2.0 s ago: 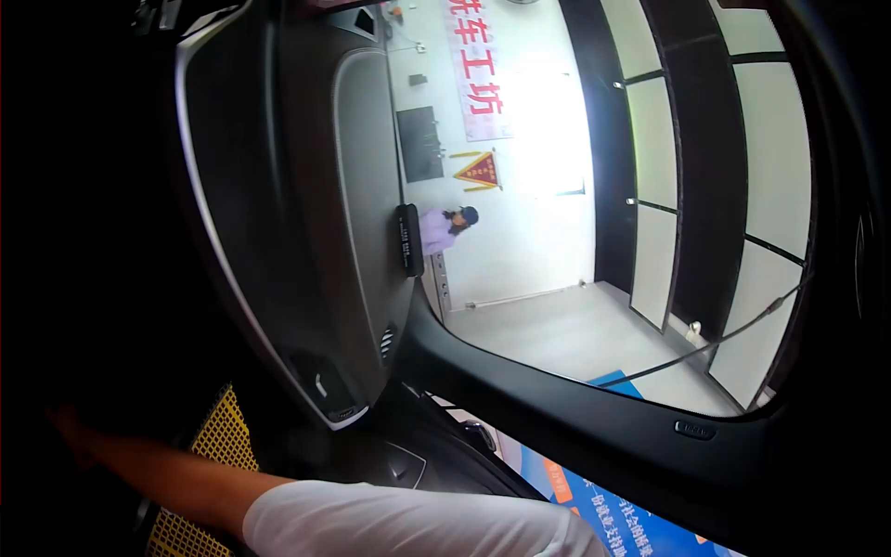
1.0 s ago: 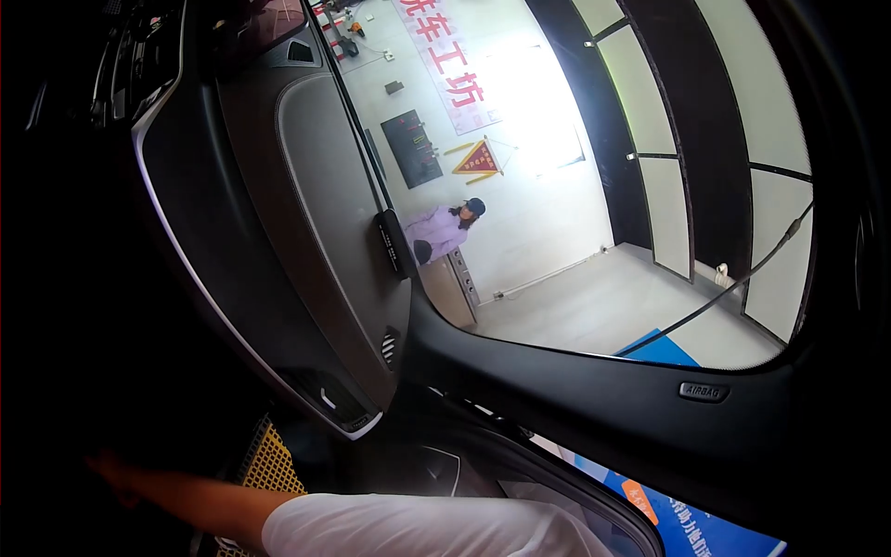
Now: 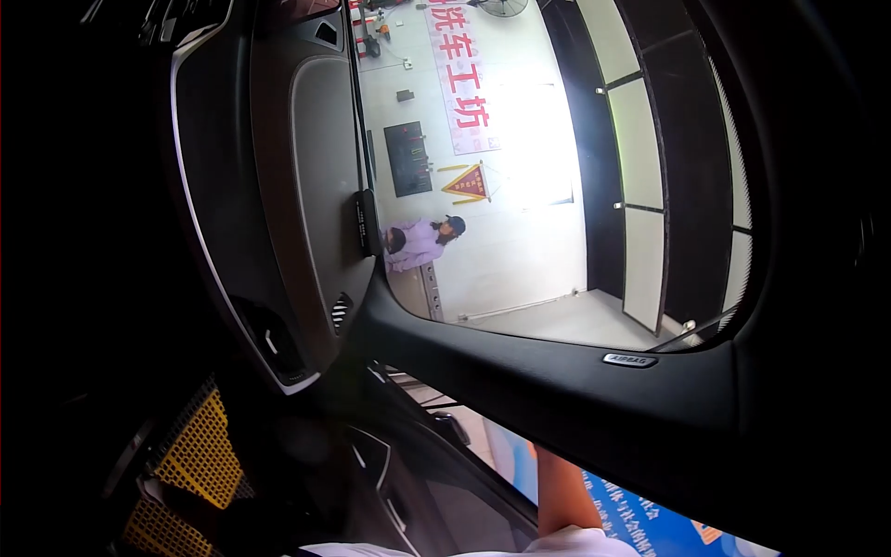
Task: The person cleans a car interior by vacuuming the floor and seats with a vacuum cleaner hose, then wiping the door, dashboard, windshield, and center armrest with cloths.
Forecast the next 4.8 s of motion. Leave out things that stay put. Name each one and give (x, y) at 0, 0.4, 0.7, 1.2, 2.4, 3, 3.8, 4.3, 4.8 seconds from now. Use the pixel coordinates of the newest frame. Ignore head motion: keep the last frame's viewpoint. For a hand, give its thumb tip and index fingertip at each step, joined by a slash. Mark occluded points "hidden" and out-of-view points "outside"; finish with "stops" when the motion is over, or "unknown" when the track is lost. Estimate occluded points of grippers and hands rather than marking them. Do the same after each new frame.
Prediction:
dark gray cleaning cloth: (303, 448) (354, 312) (513, 211) (547, 200) (402, 211) (309, 335) (191, 295) (35, 314) hidden
right hand: (573, 378)/(555, 372) (701, 376)/(697, 323) (696, 387)/(698, 327) (686, 386)/(679, 344) (692, 373)/(694, 320) (688, 384)/(694, 338) (697, 368)/(703, 330) unknown

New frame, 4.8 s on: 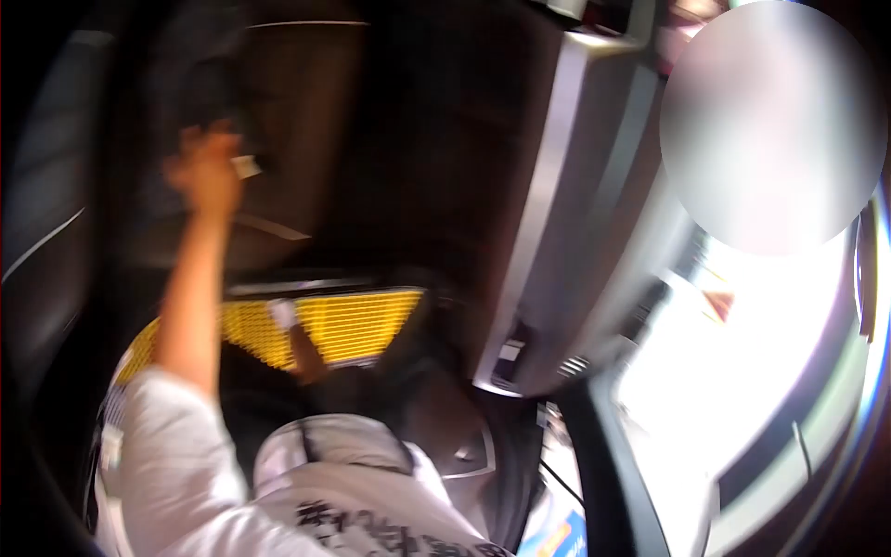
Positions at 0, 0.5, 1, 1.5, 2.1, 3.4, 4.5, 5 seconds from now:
dark gray cleaning cloth: (216, 111) (770, 356) (755, 231) (730, 295) hidden (832, 266) hidden hidden
left hand: (221, 147)/(223, 135) (747, 428)/(784, 390) (783, 239)/(779, 202) (738, 314)/(737, 274) unknown

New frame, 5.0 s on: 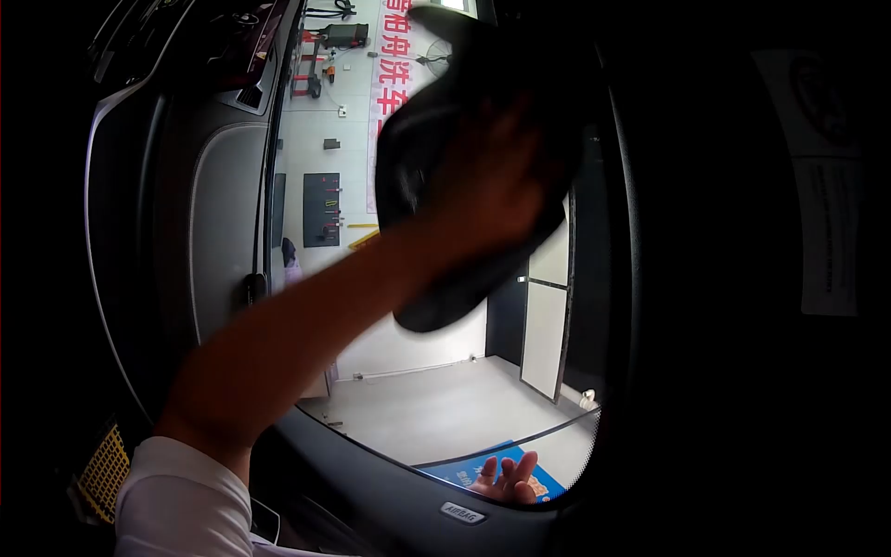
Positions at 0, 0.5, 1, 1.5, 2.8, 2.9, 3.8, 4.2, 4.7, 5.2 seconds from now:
dark gray cleaning cloth: (476, 174) (331, 295) (283, 265) (474, 135) (373, 85) (317, 150) (429, 274) (417, 364) (305, 347) (359, 323)
left hand: (544, 200)/(551, 160) (370, 296)/(359, 270) (296, 237)/(287, 237) (529, 165)/(513, 102) (403, 89)/(407, 72) (363, 134)/(360, 123) (440, 316)/(447, 274) (413, 405)/(430, 381) (336, 355)/(332, 332) (389, 346)/(388, 307)
right hand: (520, 526)/(532, 496) (529, 505)/(535, 473) (545, 497)/(545, 463) (528, 511)/(540, 478) (517, 511)/(535, 479) (519, 511)/(536, 477) (543, 478)/(550, 446) (540, 504)/(548, 464) (574, 484)/(574, 453) (570, 489)/(578, 457)

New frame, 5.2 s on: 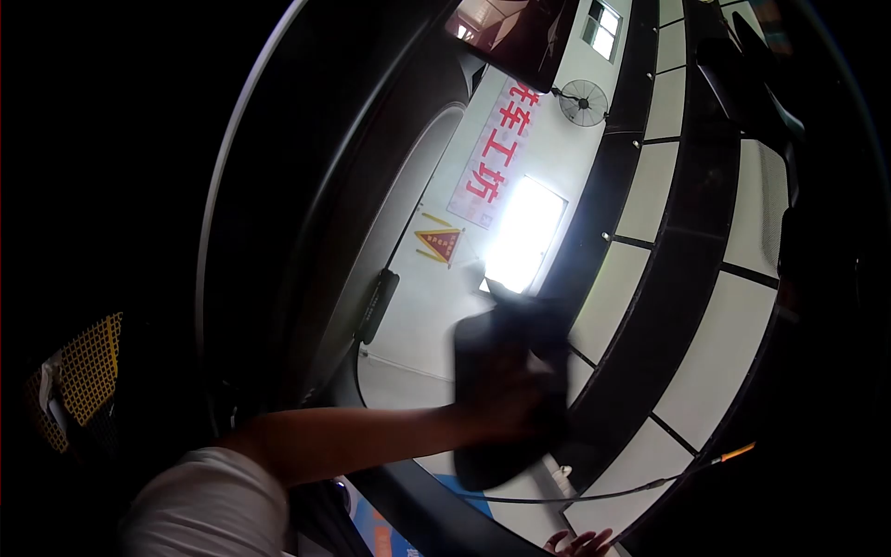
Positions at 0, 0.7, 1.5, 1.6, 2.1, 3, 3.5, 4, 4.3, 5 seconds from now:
dark gray cleaning cloth: (510, 390) (461, 176) (438, 196) (439, 212) (703, 414) outside (412, 462) (241, 457) (144, 447) (230, 432)
left hand: (536, 426)/(544, 387) (472, 167)/(473, 156) (440, 197)/(444, 177) (438, 203)/(441, 182) (644, 482)/(658, 471) outside (420, 480)/(417, 463) (261, 427)/(265, 436) (182, 425)/(177, 410) (247, 408)/(247, 413)
right hand: outside/(609, 546) outside/(619, 540) outside/(604, 542) outside/(601, 541) (590, 556)/(613, 532) outside/(602, 543) (601, 540)/(585, 524) outside outside outside

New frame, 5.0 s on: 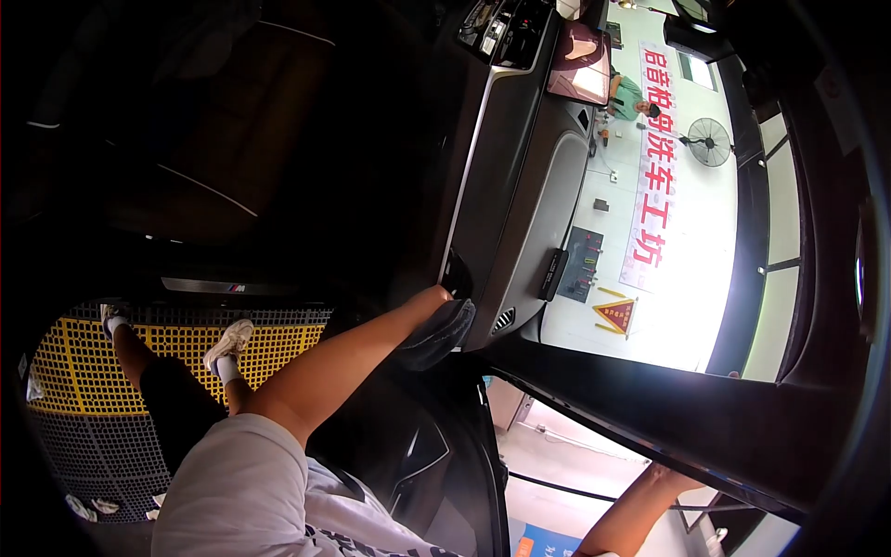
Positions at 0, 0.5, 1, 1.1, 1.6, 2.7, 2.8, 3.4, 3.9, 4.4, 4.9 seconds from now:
dark gray cleaning cloth: (437, 334) (291, 299) (175, 201) (172, 156) outside outside stops
left hand: (458, 312)/(456, 320) (310, 247)/(323, 261) (203, 146)/(204, 160) (210, 100)/(209, 115) outside outside stops
right hand: (731, 441)/(742, 397) (453, 387)/(481, 363) (454, 284)/(487, 271) (456, 283)/(488, 271) (464, 283)/(489, 272) (441, 261)/(489, 260) (439, 265)/(487, 263) unknown

